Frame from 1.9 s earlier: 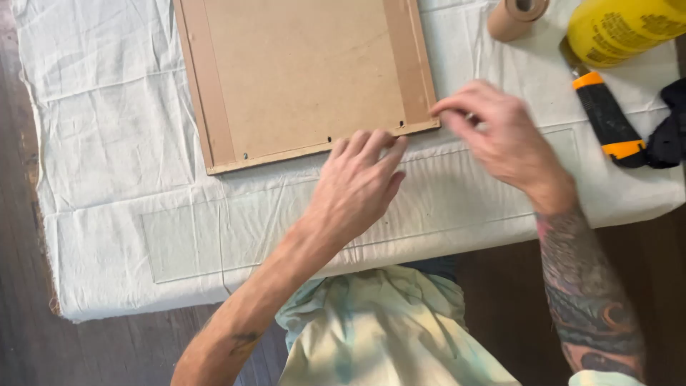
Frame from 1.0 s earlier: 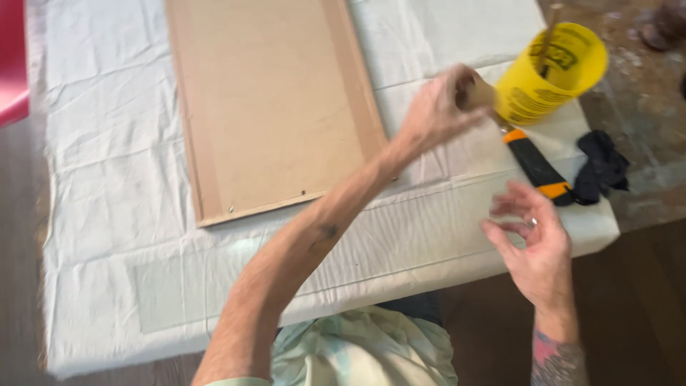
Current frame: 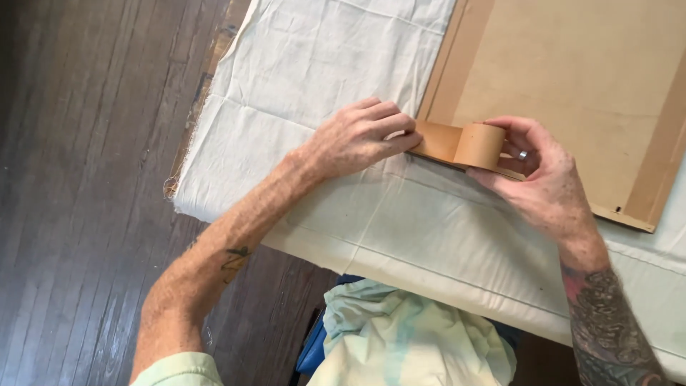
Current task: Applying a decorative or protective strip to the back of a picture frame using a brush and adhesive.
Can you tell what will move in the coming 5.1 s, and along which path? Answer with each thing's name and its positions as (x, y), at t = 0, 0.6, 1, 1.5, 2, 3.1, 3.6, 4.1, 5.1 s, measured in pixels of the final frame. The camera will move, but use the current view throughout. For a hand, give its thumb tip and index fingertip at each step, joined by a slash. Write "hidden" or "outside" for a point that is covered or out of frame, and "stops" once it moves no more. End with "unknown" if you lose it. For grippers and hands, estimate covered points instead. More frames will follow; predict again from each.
roll of brown paper tape: (479, 146) (472, 139) (474, 139) (479, 139) (482, 140) (501, 149) outside outside outside
strip of brown paper tape: (437, 142) (439, 140) (441, 140) (443, 140) (441, 139) (448, 142) (545, 177) stops
left hand: (408, 135)/(416, 136) (415, 146)/(411, 140) (415, 144)/(413, 139) (418, 143)/(416, 135) (418, 139)/(415, 137) (415, 147)/(413, 143) (420, 147)/(423, 145) (412, 146)/(417, 145) (410, 147)/(416, 146)
right hand: (470, 178)/(487, 125) (470, 179)/(491, 133) (472, 180)/(494, 132) (473, 180)/(496, 136) (473, 181)/(494, 135) (491, 187)/(510, 139) (681, 253)/outside outside outside

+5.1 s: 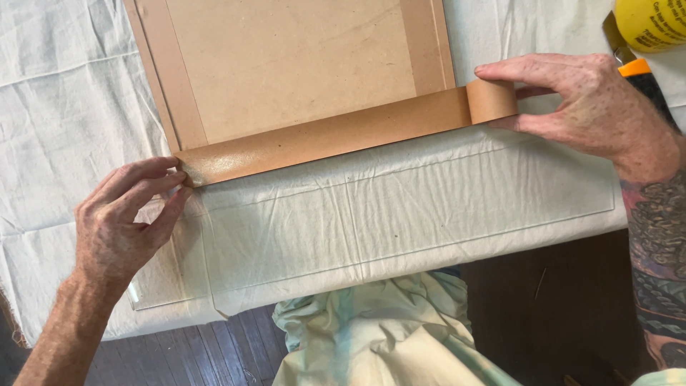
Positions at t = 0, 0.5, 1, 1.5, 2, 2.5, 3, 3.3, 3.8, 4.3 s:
roll of brown paper tape: (492, 100) (475, 107) (497, 100) (564, 72) (607, 140) stops
strip of brown paper tape: (325, 137) (317, 142) (377, 117) (485, 97) (535, 255) (552, 201) (544, 204) (555, 213) (570, 202) (575, 219)
left hand: (183, 182)/(183, 179) (181, 189)/(181, 185) (329, 124)/(326, 85) (443, 115)/(438, 102) (542, 224)/(536, 213) (551, 143)/(554, 121) (555, 143)/(548, 129) (564, 154)/(562, 143) (546, 160)/(544, 154) (564, 172)/(580, 150)
right hand: (500, 125)/(485, 71) (496, 127)/(462, 77) (500, 125)/(469, 57) (567, 83)/(542, 60) (578, 169)/(570, 151) (570, 147)/(571, 130) (577, 147)/(568, 137) (577, 152)/(590, 134) (630, 180)/(631, 175) (579, 173)/(591, 170)

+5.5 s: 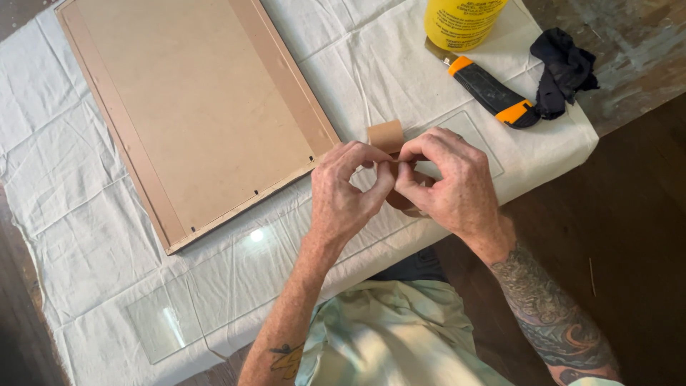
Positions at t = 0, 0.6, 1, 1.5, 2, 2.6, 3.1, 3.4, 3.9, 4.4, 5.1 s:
strip of brown paper tape: (403, 199) (399, 204) (399, 201) (428, 183) (410, 199) (408, 208) (416, 201) (413, 187) (410, 200) (387, 213) (410, 195)
black and orange utility knife: (487, 90) (487, 90) (487, 90) (483, 83) (504, 120) (497, 177) (463, 168) (468, 166) (465, 169) (460, 172) (462, 164)
left hand: (387, 162)/(391, 162) (382, 166)/(384, 164) (393, 171)/(395, 169) (387, 175)/(371, 170) (386, 182)/(387, 177) (396, 201)/(382, 165) (404, 205)/(357, 148) (386, 219)/(352, 178) (415, 231)/(401, 210) (366, 206)/(353, 201) (388, 170)/(386, 167)
right hand: (401, 157)/(402, 162) (393, 162)/(399, 165) (407, 162)/(410, 166) (471, 96)/(497, 67) (499, 140)/(507, 101) (505, 189)/(492, 160) (480, 171)/(468, 154) (478, 173)/(469, 152) (474, 176)/(468, 155) (470, 180)/(464, 158) (471, 172)/(453, 148)

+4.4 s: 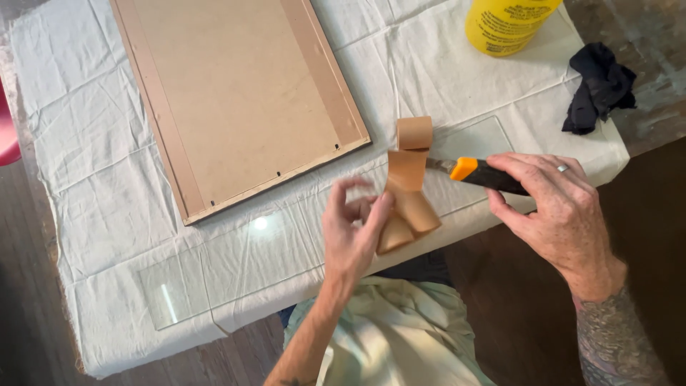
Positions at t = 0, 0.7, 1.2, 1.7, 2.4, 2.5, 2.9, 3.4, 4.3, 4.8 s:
roll of brown paper tape: (414, 133) (414, 133) (414, 133) (414, 133) (414, 133) (414, 133) (414, 133) (414, 133) (410, 133) (404, 67)
strip of brown paper tape: (407, 206) (432, 191) (432, 187) (434, 184) (432, 194) (429, 196) (435, 191) (429, 195) (398, 226) (361, 210)
black and orange utility knife: (486, 174) (484, 166) (481, 143) (488, 142) (539, 136) (528, 150) (481, 147) (491, 128) (499, 112) (499, 112)
left hand: (387, 196)/(374, 191) (413, 164)/(410, 162) (416, 163)/(418, 158) (421, 166)/(421, 159) (420, 174)/(418, 176) (419, 174)/(420, 168) (421, 171)/(421, 166) (424, 174)/(417, 175) (391, 205)/(388, 178) (345, 197)/(334, 191)
right hand: (494, 183)/(492, 159) (496, 176)/(481, 149) (488, 152)/(470, 124) (491, 152)/(477, 124) (545, 143)/(537, 110) (531, 156)/(523, 129) (484, 156)/(469, 128) (498, 151)/(495, 104) (424, 138)/(403, 107) (407, 43)/(412, 20)

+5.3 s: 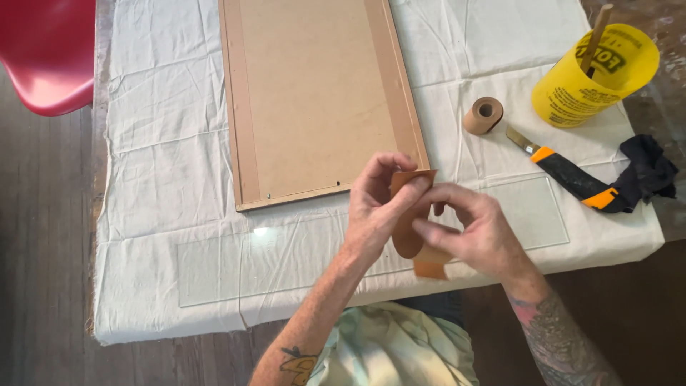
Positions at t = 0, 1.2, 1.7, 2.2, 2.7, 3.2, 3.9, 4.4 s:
strip of brown paper tape: (414, 223) (453, 220) (420, 191) (422, 278) (469, 226) (425, 233) (363, 234) (363, 234)
left hand: (436, 183)/(422, 165) (376, 165)/(390, 158) (265, 209)/(254, 199) (433, 192)/(458, 179) (404, 193)/(401, 182) (277, 185)/(275, 186) (296, 233)/(294, 224) (608, 119)/(552, 27)
right hand: (414, 231)/(414, 211) (488, 311)/(510, 290) (540, 186)/(543, 174) (420, 222)/(430, 204) (520, 275)/(527, 253) (572, 301)/(572, 268) (521, 190)/(527, 171) (594, 50)/(617, 41)

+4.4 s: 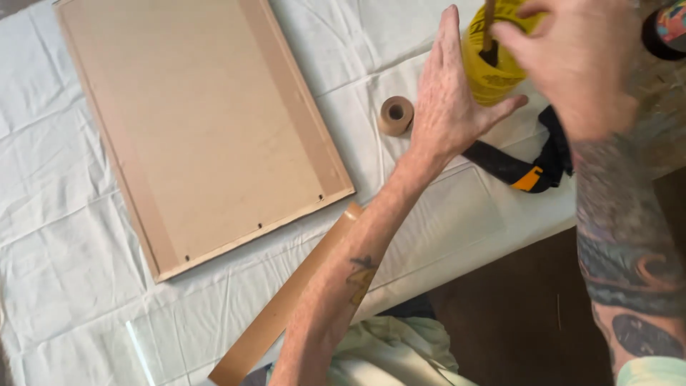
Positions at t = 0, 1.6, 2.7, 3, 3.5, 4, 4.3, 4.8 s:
strip of brown paper tape: (284, 300) (306, 303) (283, 300) (300, 295) (300, 287) (307, 282) (305, 286) (296, 290)
black foam brush with wooden handle: (489, 32) hidden (224, 343) (192, 355) (248, 328) (356, 284) (435, 258) (236, 341)
left hand: (525, 103)/(446, 11) (313, 366)/(295, 337) (207, 334)/(205, 329) (208, 332)/(206, 326) (220, 329)/(213, 320) (211, 330)/(212, 324) (210, 332)/(210, 327) (206, 331)/(206, 328)

